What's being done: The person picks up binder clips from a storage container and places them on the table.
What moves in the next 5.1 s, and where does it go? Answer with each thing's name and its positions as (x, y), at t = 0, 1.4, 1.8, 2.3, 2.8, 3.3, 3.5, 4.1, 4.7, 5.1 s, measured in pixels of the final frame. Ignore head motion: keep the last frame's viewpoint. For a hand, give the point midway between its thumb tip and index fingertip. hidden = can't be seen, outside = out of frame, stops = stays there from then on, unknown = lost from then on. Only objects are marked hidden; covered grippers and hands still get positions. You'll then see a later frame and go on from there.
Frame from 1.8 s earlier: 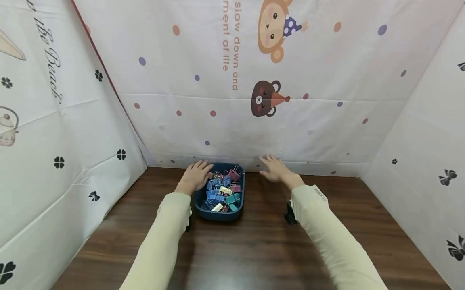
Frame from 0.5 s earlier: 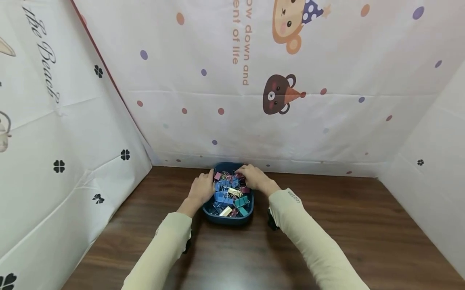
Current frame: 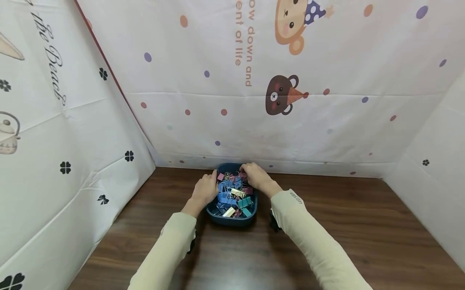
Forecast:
pink binder clip: (243, 177) (276, 183) stops
right hand: (246, 174) (280, 181) (279, 179) (279, 174) (281, 168) (265, 176) (251, 182) (245, 205) stops

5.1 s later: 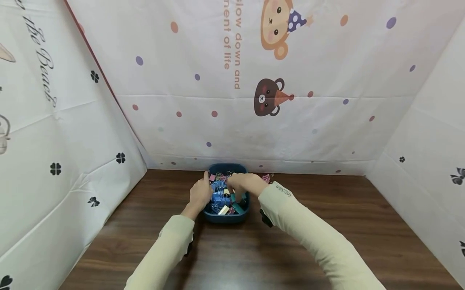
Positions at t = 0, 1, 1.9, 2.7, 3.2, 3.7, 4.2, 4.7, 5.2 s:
teal binder clip: (236, 197) (281, 183) (269, 183) stops
right hand: (236, 202) (278, 183) (274, 184) (267, 167) (226, 186) (216, 202) (219, 205) (223, 202) (240, 180)

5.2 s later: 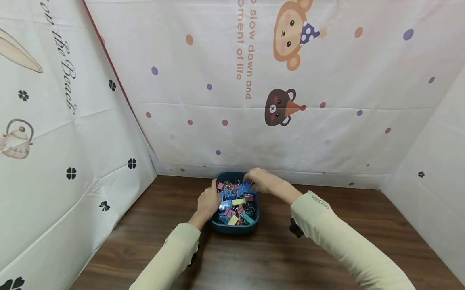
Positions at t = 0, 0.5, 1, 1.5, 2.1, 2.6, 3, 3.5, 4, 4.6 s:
blue binder clip: (245, 188) (288, 182) (296, 193) (291, 190) (291, 190) (294, 190) stops
right hand: (249, 188) (293, 183) (302, 192) (297, 190) (299, 188) (281, 181) (247, 179) (240, 191) (239, 192) (240, 187)

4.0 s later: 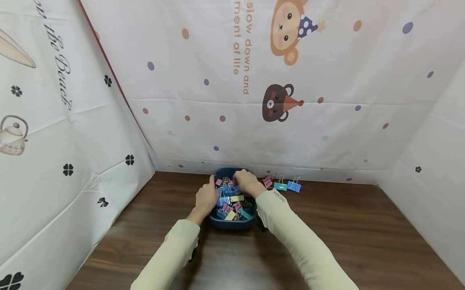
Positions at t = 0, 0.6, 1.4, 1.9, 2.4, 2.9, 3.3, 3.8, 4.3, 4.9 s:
blue binder clip: hidden hidden hidden hidden (235, 186) (260, 170) (281, 180) (306, 192) (301, 187) (303, 187)
right hand: (237, 188) (238, 183) (238, 190) (237, 190) (238, 186) (266, 173) (307, 181) (311, 190) (308, 186) (276, 174)

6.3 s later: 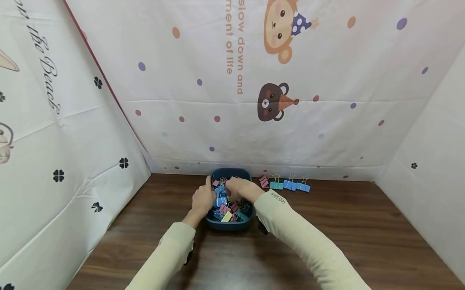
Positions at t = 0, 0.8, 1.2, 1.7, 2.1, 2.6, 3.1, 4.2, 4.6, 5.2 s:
yellow binder clip: (232, 198) (250, 181) (268, 189) (266, 194) stops
pink binder clip: (242, 197) (242, 197) (242, 197) (242, 197) (242, 197) (242, 197) (242, 197) (240, 197) (240, 196) (243, 187)
right hand: (232, 202) (249, 180) (266, 186) (266, 190) (268, 191) (270, 190) (265, 181) (237, 199) (238, 197) (243, 185)

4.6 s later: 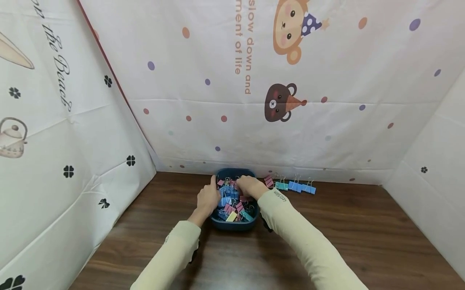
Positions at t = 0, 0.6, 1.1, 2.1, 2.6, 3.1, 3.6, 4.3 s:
pink binder clip: (245, 197) (249, 188) (279, 182) (286, 196) stops
right hand: (244, 198) (248, 186) (276, 179) (291, 191) (285, 192) (267, 177) (235, 183) (231, 190)

